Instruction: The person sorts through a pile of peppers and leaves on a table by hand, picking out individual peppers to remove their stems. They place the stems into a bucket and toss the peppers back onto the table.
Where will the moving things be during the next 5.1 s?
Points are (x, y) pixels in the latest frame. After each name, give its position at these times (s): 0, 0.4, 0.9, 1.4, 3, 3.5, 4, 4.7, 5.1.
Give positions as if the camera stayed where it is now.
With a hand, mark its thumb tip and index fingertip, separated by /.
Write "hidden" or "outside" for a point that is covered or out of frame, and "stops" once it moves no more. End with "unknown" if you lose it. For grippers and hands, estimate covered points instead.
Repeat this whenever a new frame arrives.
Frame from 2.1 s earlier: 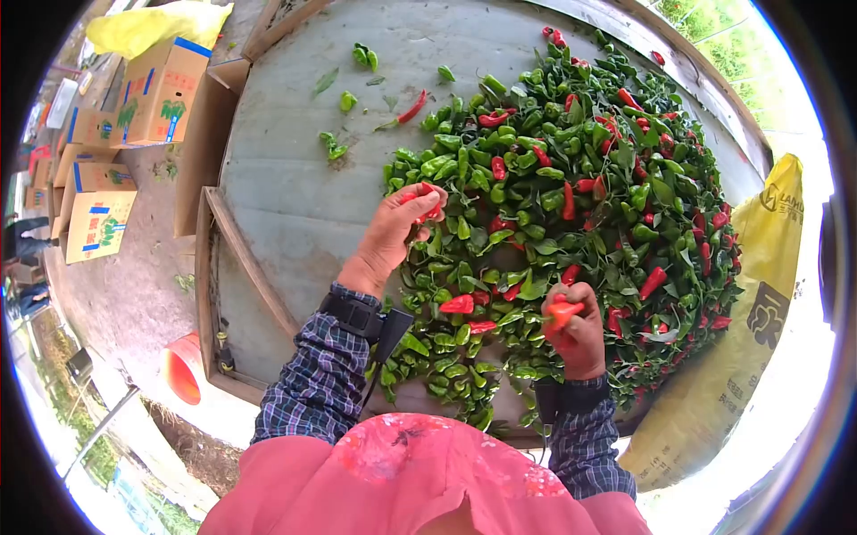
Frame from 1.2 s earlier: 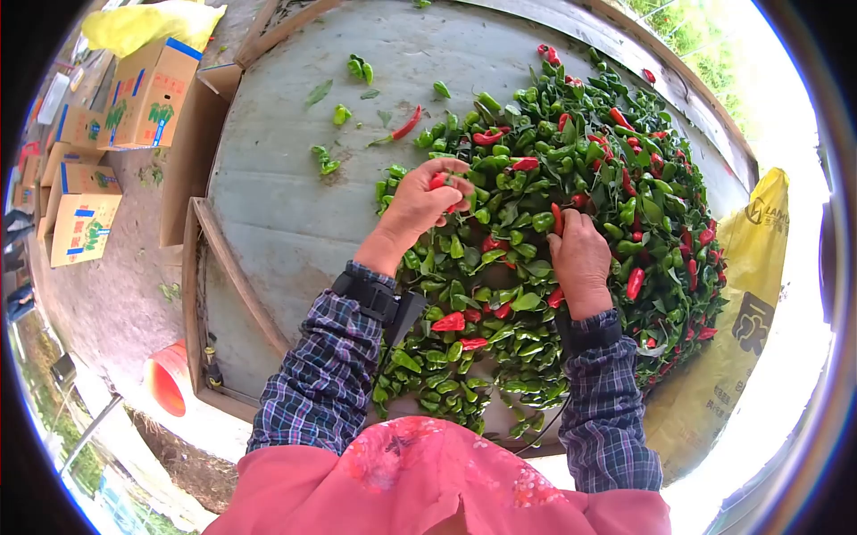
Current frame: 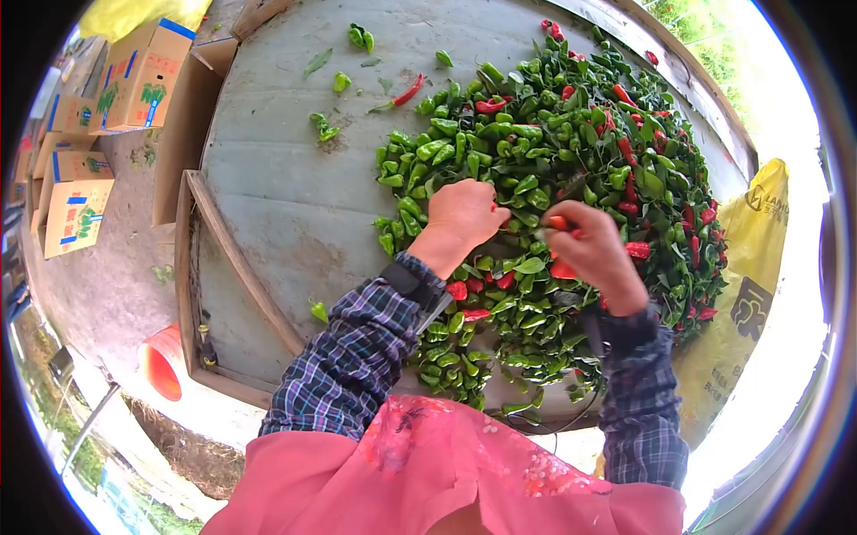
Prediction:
pile of green and red peppers with leaves: (562, 207) (562, 207) (562, 207) (562, 207) (562, 207) (562, 207) (562, 207) (562, 207) (540, 212)
handful of red peppers: (498, 214) (448, 218) (377, 238) (391, 275) (292, 424) (292, 424) hidden hidden hidden
handful of red peppers: (558, 226) (513, 268) (476, 233) (518, 271) hidden (300, 496) hidden hidden hidden
handful of red peppers: hidden hidden hidden hidden hidden hidden hidden (478, 332) (410, 300)
handful of red peppers: hidden hidden hidden hidden hidden hidden hidden (539, 322) (487, 289)
left hand: (501, 210)/(487, 200) (455, 214)/(443, 207) (358, 220)/(377, 217) (401, 279)/(405, 257) unknown
right hand: (550, 228)/(548, 224) (512, 262)/(522, 263) (480, 239)/(483, 229) (510, 277)/(516, 258) unknown

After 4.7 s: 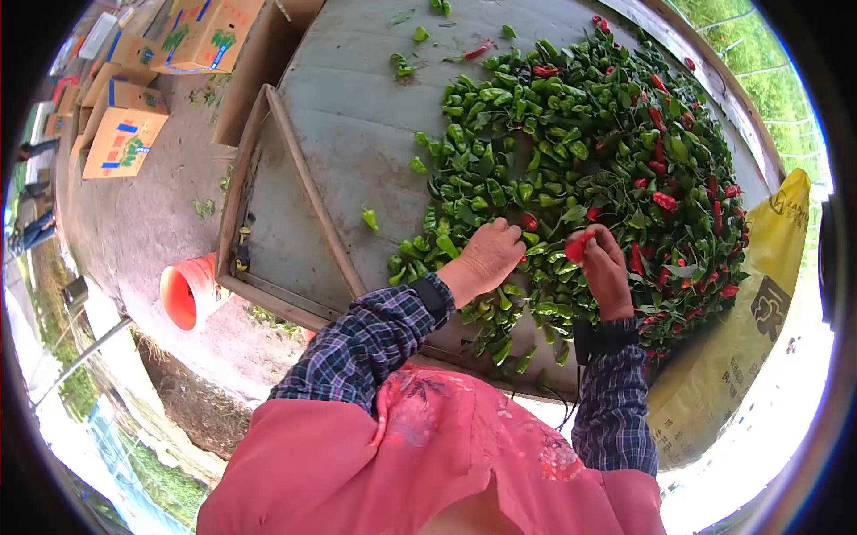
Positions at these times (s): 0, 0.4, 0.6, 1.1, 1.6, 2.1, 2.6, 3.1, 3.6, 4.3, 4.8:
pile of green and red peppers with leaves: (583, 181) (584, 176) (578, 179) (601, 190) (589, 196) (578, 189) stops
handful of red peppers: (520, 257) (461, 215) (441, 178) (463, 193) (485, 208) (443, 195) (448, 193) (452, 192) (419, 274) (494, 280) (515, 247)
handful of red peppers: (578, 247) (532, 218) (523, 234) (539, 223) (553, 212) (567, 202) (583, 258) (544, 251) (554, 280) (600, 267) (591, 301)
left hand: (510, 261)/(513, 255) (455, 222)/(453, 216) (445, 185)/(438, 177) (578, 203)/(593, 191) (475, 212)/(502, 196) (448, 193)/(453, 183) (423, 200)/(420, 190) (448, 197)/(443, 182) (422, 250)/(436, 242) (515, 266)/(515, 265) (542, 223)/(544, 230)
right hand: (582, 236)/(578, 232) (526, 220)/(536, 220) (522, 237)/(532, 232) (605, 251)/(621, 228) (505, 289)/(496, 256) (561, 207)/(579, 192) (573, 255)/(574, 251) (540, 259)/(551, 248) (540, 279)/(542, 268) (606, 279)/(608, 264) (583, 294)/(586, 291)

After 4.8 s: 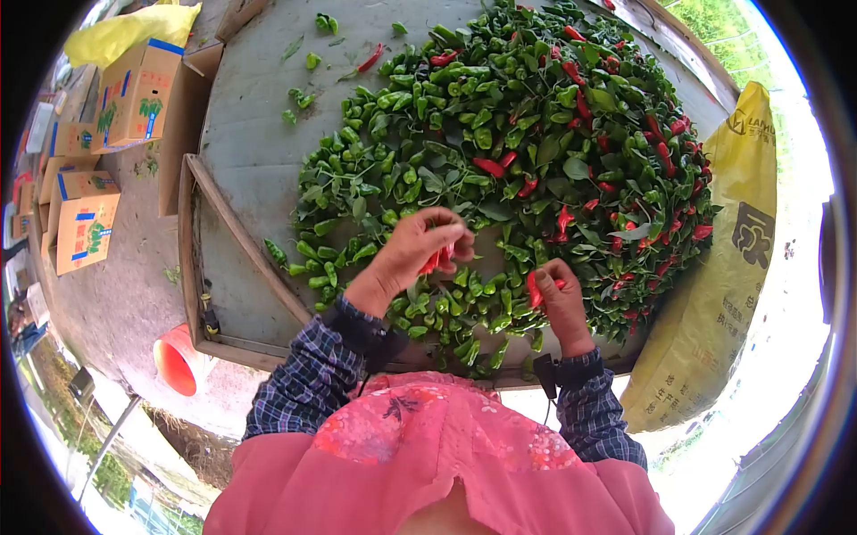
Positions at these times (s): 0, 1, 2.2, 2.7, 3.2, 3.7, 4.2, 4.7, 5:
pile of green and red peppers with leaves: (516, 174) (516, 174) (516, 174) (516, 174) (520, 167) (495, 162) (496, 141) (469, 139) (476, 149)
handful of red peppers: (437, 258) (493, 193) hidden hidden hidden hidden hidden hidden hidden
handful of small red peppers: hidden hidden hidden (509, 151) (431, 168) (350, 192) (377, 181) (403, 172) (417, 168)
handful of small red and green peppers: hidden hidden hidden (512, 228) (546, 217) (530, 235) (512, 255) (496, 296) (533, 214)
left hand: (458, 226)/(464, 231) (490, 190)/(496, 181) (243, 348)/(231, 335) (502, 169)/(496, 162) (485, 184)/(486, 172) (353, 193)/(354, 183) (417, 97)/(428, 87) (352, 136)/(363, 124) (410, 172)/(410, 167)
right hand: (528, 283)/(532, 279) (512, 292)/(525, 259) (427, 269)/(418, 249) (520, 220)/(526, 204) (514, 230)/(509, 197) (526, 234)/(526, 216) (513, 261)/(526, 217) (499, 298)/(485, 278) (516, 214)/(517, 199)

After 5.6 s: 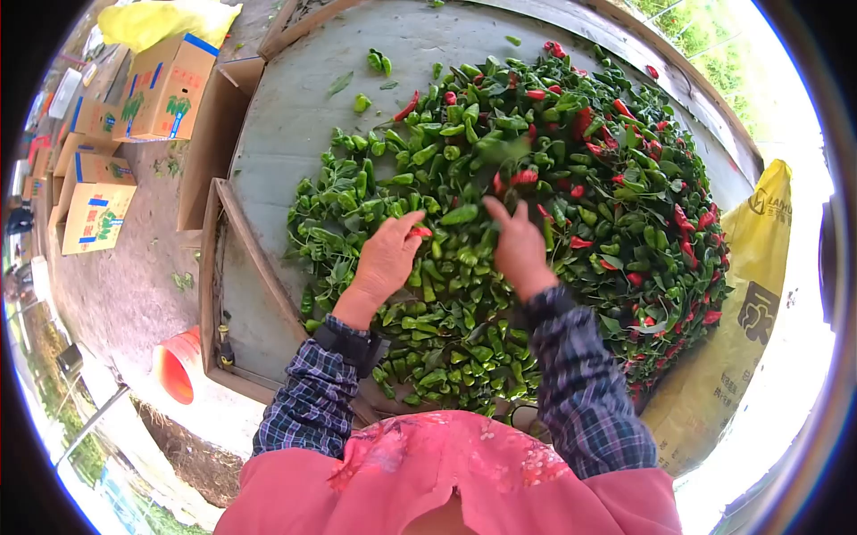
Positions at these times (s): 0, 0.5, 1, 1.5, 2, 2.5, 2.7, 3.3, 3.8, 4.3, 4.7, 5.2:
handful of small red peppers: (419, 233) (403, 249) (423, 235) (442, 222) (462, 210) (394, 263) (381, 273) hidden hidden (410, 238) (410, 313) (430, 394)
handful of small red and green peppers: (546, 254) (525, 212) (529, 235) (561, 243) (539, 243) (489, 197) (516, 216) (597, 281) (594, 306) (586, 346) (556, 364) hidden
leafy pepper sprig: hidden hidden hidden hidden hidden hidden hidden hidden hidden (448, 249) (457, 327) (450, 414)
left hand: (418, 239)/(419, 221) (410, 218)/(418, 224) (493, 219)/(490, 215) (489, 220)/(488, 211) (455, 204)/(466, 199) (396, 234)/(396, 240) (390, 252)/(391, 249) (445, 228)/(449, 214) (450, 235)/(443, 217) (431, 236)/(420, 236) (441, 303)/(432, 301) (457, 394)/(447, 383)
right hand: (511, 237)/(491, 200) (540, 223)/(532, 214) (534, 236)/(543, 228) (561, 245)/(562, 246) (555, 246)/(552, 238) (499, 205)/(497, 201) (494, 203)/(490, 198) (583, 266)/(579, 264) (613, 290)/(590, 287) (575, 343)/(575, 340) (534, 367)/(534, 349) (459, 420)/(464, 407)

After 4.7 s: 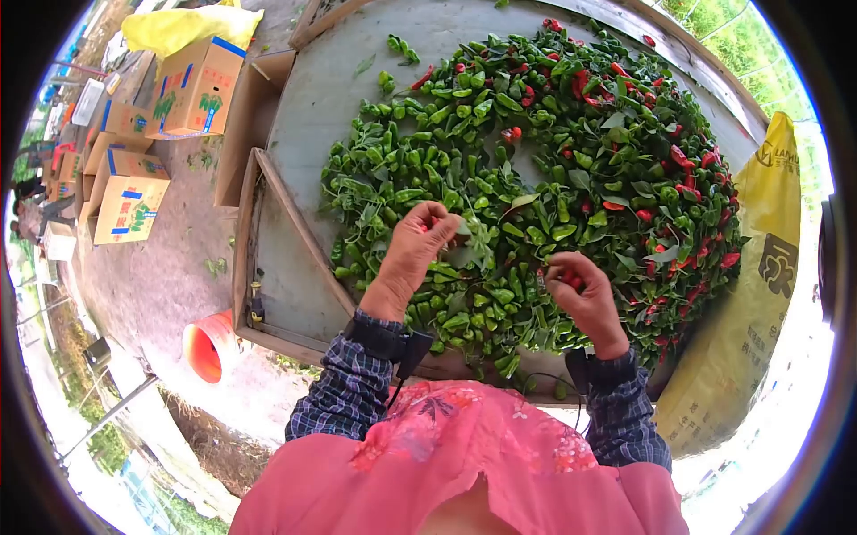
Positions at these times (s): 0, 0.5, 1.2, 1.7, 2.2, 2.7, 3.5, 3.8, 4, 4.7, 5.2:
handful of small red peppers: (428, 227) (449, 315) (519, 396) (493, 368) hidden hidden hidden hidden hidden (509, 334) hidden
handful of small red and green peppers: (570, 280) hidden hidden hidden hidden hidden hidden hidden hidden (573, 326) (562, 333)
leafy pepper sprig: (471, 241) (469, 339) (526, 429) (563, 428) (591, 426) (542, 399) (569, 402) hidden hidden hidden hidden
left hand: (455, 217)/(448, 218) (475, 313)/(466, 304) (533, 413)/(535, 403) (498, 355)/(504, 349) (493, 400)/(508, 384) (520, 404)/(532, 390) (514, 417)/(510, 408) (466, 358)/(468, 336) (469, 347)/(476, 317) (527, 342)/(532, 311) (536, 338)/(535, 321)
right hand: (549, 284)/(547, 263) (479, 347)/(483, 332) (531, 430)/(524, 420) (569, 434)/(571, 428) (596, 421)/(588, 419) (543, 407)/(537, 395) (575, 404)/(580, 396) (579, 457)/(594, 440) (579, 400)/(589, 389) (553, 328)/(555, 308) (548, 342)/(553, 325)

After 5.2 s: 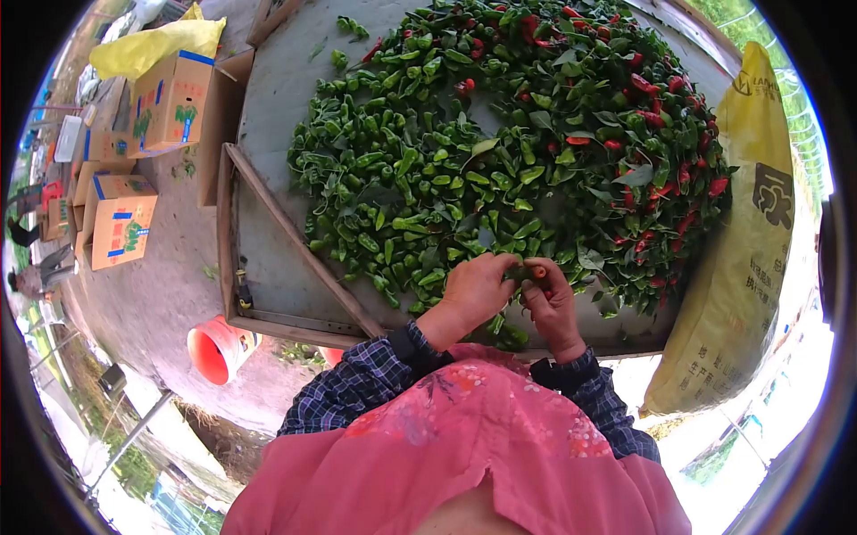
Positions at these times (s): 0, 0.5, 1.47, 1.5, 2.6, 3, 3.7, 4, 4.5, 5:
handful of small red peppers: hidden hidden hidden hidden (421, 269) (390, 329) (358, 391) (350, 407) hidden hidden
handful of small red and green peppers: (537, 273) (535, 265) hidden hidden (503, 235) (472, 267) (351, 316) (327, 390) hidden hidden
left hand: (512, 283)/(509, 266) (501, 280)/(494, 277) (424, 234)/(424, 222) (425, 233)/(425, 223) (447, 264)/(450, 241) (451, 275)/(456, 272) (379, 357)/(369, 337) (323, 402)/(337, 391) (295, 262)/(275, 242) (335, 188)/(331, 170)
right hand: (523, 284)/(525, 266) (540, 259)/(518, 256) (536, 202)/(530, 189) (537, 202)/(531, 189) (495, 235)/(485, 227) (473, 256)/(460, 249) (348, 312)/(343, 310) (339, 402)/(325, 384) (437, 171)/(423, 143) (416, 191)/(408, 169)

